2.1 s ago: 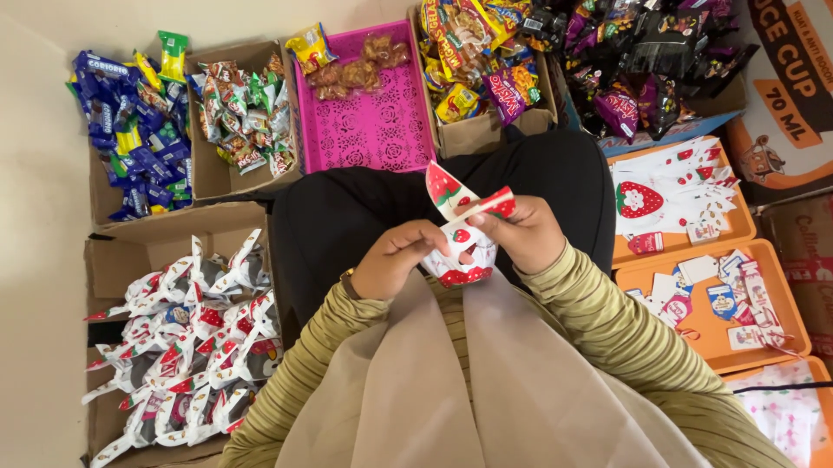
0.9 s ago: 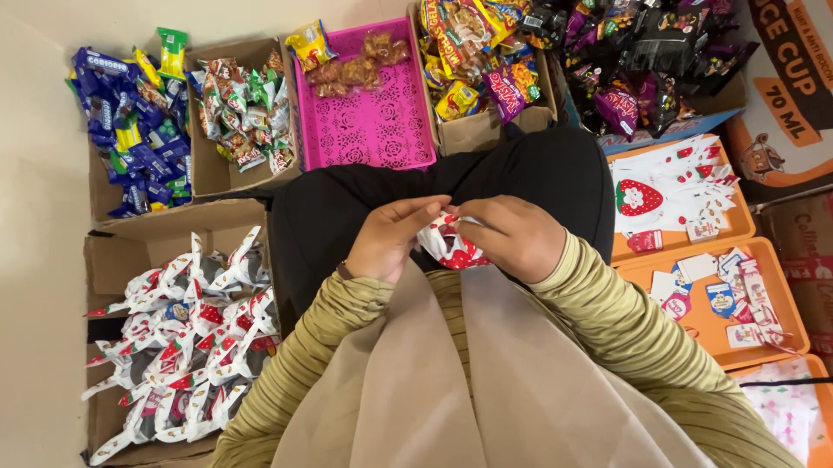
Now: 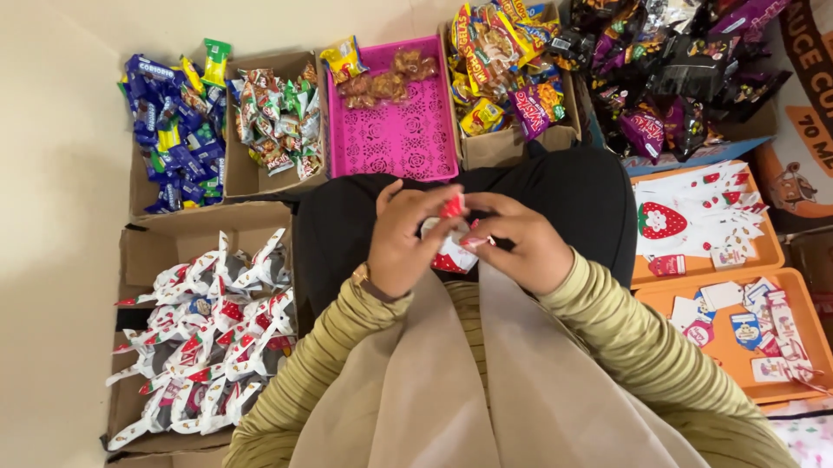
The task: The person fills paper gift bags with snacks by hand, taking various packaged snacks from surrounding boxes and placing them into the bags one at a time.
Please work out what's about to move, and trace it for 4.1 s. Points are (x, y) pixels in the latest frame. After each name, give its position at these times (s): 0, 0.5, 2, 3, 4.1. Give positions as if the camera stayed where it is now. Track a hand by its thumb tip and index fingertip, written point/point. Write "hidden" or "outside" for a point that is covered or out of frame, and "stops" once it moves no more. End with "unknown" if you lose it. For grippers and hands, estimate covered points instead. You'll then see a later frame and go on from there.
white strawberry-print gift bag: (452, 244) (444, 284) (285, 272) hidden hidden
white strawberry-print gift bag: (669, 218) (669, 218) (669, 218) (671, 216) (499, 165)
left hand: (459, 215)/(455, 183) (462, 249)/(461, 240) (285, 281)/(291, 264) (468, 236)/(482, 232) (445, 160)/(486, 186)
right hand: (466, 243)/(462, 240) (447, 246)/(451, 199) (597, 175)/(593, 164) (623, 236)/(641, 234) (536, 208)/(527, 210)

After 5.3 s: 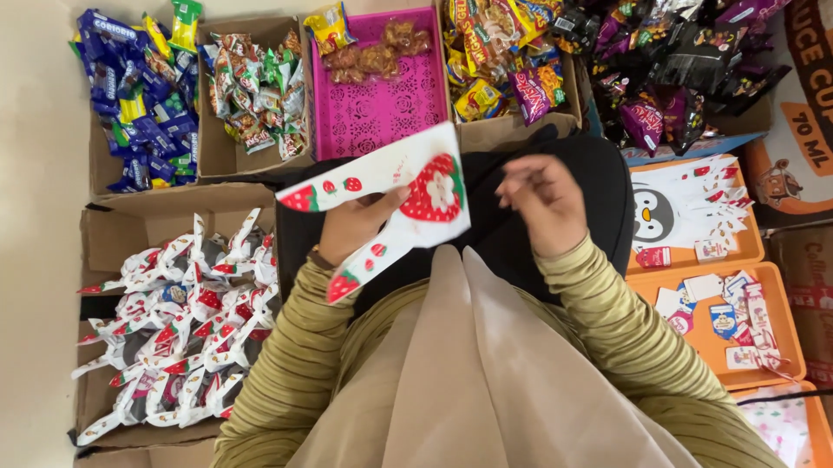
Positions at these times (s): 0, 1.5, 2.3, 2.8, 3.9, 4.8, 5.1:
white strawberry-print gift bag: (414, 199) (440, 249) (305, 149) (309, 142) (317, 173) (367, 246) (351, 267)
clear packet of brown snacks: (377, 60) (377, 60) (377, 60) (377, 60) (415, 111) (416, 193) (376, 235)
left hand: (411, 192)/(404, 176) (421, 203)/(434, 182) (280, 155)/(283, 135) (298, 155)/(299, 137) (298, 160)/(306, 140) (346, 213)/(354, 198) (360, 217)/(370, 203)
right hand: (507, 185)/(509, 167) (451, 278)/(430, 258) (399, 138)/(397, 133) (394, 121)/(396, 107) (422, 94)/(423, 86) (428, 161)/(422, 163) (402, 204)/(403, 194)

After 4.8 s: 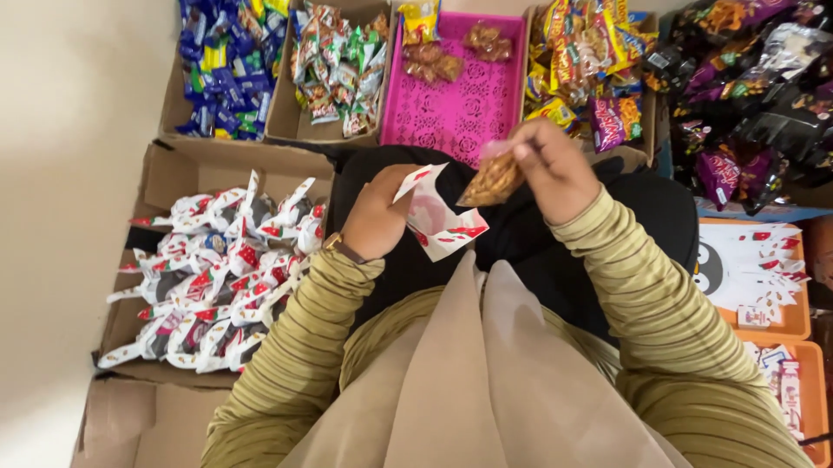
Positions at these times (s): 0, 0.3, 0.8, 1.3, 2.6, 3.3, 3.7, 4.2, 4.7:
white strawberry-print gift bag: (439, 217) (424, 233) (437, 257) (428, 248) (438, 249) (430, 243) (435, 242) (436, 241) (438, 248)
clear packet of brown snacks: (492, 178) (440, 212) (430, 221) (443, 216) (429, 211) (433, 229) (435, 232) (437, 228) (439, 235)
left hand: (416, 183)/(425, 172) (433, 190)/(443, 179) (426, 206)/(441, 188) (408, 201)/(424, 187) (427, 191)/(435, 179) (422, 190)/(430, 186) (437, 221)/(443, 201) (444, 215)/(437, 213) (444, 219)/(435, 214)
right hand: (517, 147)/(510, 148) (478, 185)/(479, 176) (456, 209)/(460, 198) (463, 204)/(468, 197) (469, 197)/(472, 189) (450, 211)/(448, 210) (449, 210)/(446, 208) (450, 210)/(447, 210) (451, 216)/(451, 215)

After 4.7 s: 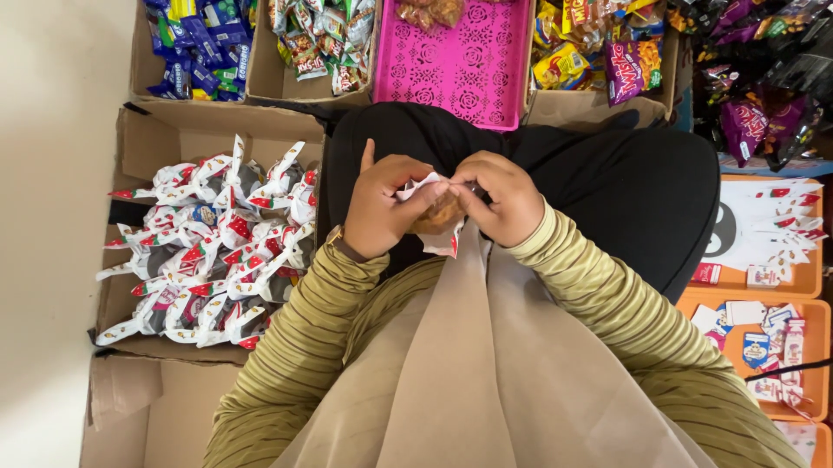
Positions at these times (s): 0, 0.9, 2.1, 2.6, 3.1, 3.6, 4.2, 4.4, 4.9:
white strawberry-print gift bag: (437, 221) (436, 220) (442, 186) (428, 211) (435, 205) (436, 207) (426, 225) (430, 215) (432, 136)
clear packet of brown snacks: (439, 207) (443, 200) (447, 198) (433, 201) hidden hidden (418, 212) hidden hidden
left hand: (444, 189)/(434, 183) (443, 183)/(434, 176) (415, 167)/(437, 136) (417, 172)/(442, 143) (420, 181)/(447, 159) (418, 187)/(439, 166) (415, 183)/(433, 153) (422, 197)/(430, 165) (343, 88)/(347, 77)
right hand: (452, 185)/(451, 184) (459, 180)/(461, 174) (469, 189)/(463, 189) (456, 212)/(448, 213) (451, 226)/(457, 212) (445, 209)/(444, 209) (435, 230)/(435, 224) (439, 229)/(435, 221) (423, 171)/(411, 153)

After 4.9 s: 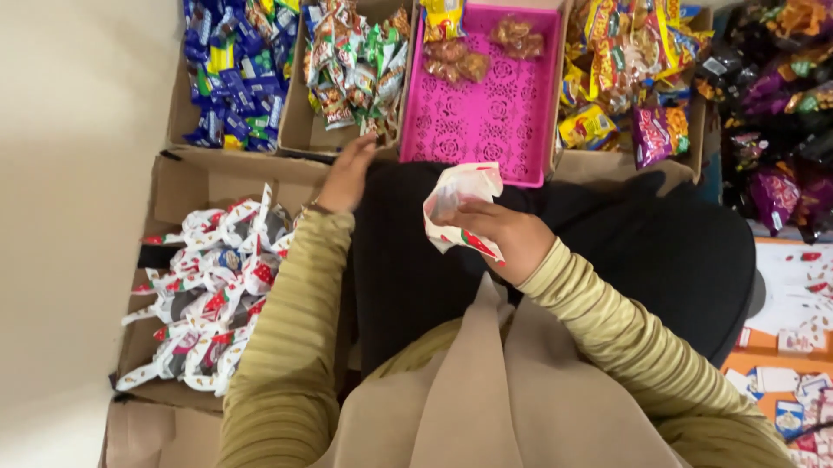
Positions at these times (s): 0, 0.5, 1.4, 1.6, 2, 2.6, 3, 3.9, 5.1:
white strawberry-print gift bag: (462, 208) (446, 209) (434, 253) (428, 264) (416, 295) (416, 272) (415, 296) (412, 289) (427, 285)
left hand: (372, 147)/(375, 133) (377, 138)/(364, 137) (371, 285)/(371, 247) (377, 289)/(361, 257) (378, 297)/(353, 280) (406, 282)/(384, 268) (414, 288)/(388, 278) (405, 285)/(387, 262) (420, 284)/(423, 250)
right hand: (453, 242)/(441, 223) (441, 226)/(430, 206) (442, 286)/(417, 259) (438, 290)/(419, 265) (449, 309)/(408, 303) (430, 306)/(415, 304) (425, 310)/(413, 308) (430, 300)/(427, 298) (431, 302)/(438, 302)

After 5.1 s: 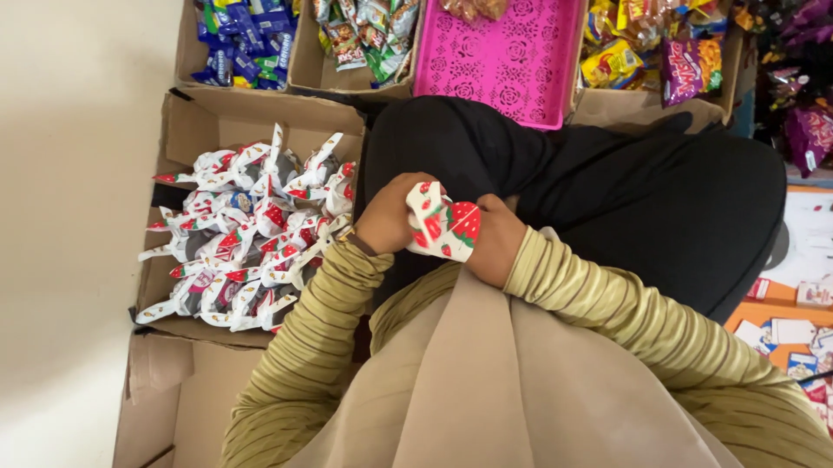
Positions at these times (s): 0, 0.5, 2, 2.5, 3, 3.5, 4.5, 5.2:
white strawberry-print gift bag: (444, 225) (434, 153) (432, 156) (431, 209) (444, 230) (448, 231) (436, 224) (430, 202)
blue wrapped snack bar: hidden hidden (293, 20) (417, 235) (420, 214) (425, 212) (435, 209) hidden
left hand: (437, 223)/(441, 188) (345, 112)/(371, 86) (281, 36)/(258, 7) (389, 225)/(405, 230) (406, 209)/(410, 232) (436, 207)/(442, 218) (394, 231)/(407, 168) (403, 178)/(406, 178)
right hand: (447, 244)/(454, 244) (434, 183)/(442, 178) (446, 177)/(445, 155) (461, 230)/(448, 220) (459, 259)/(457, 259) (451, 256)/(451, 250) (472, 241)/(467, 249) (450, 223)/(459, 204)

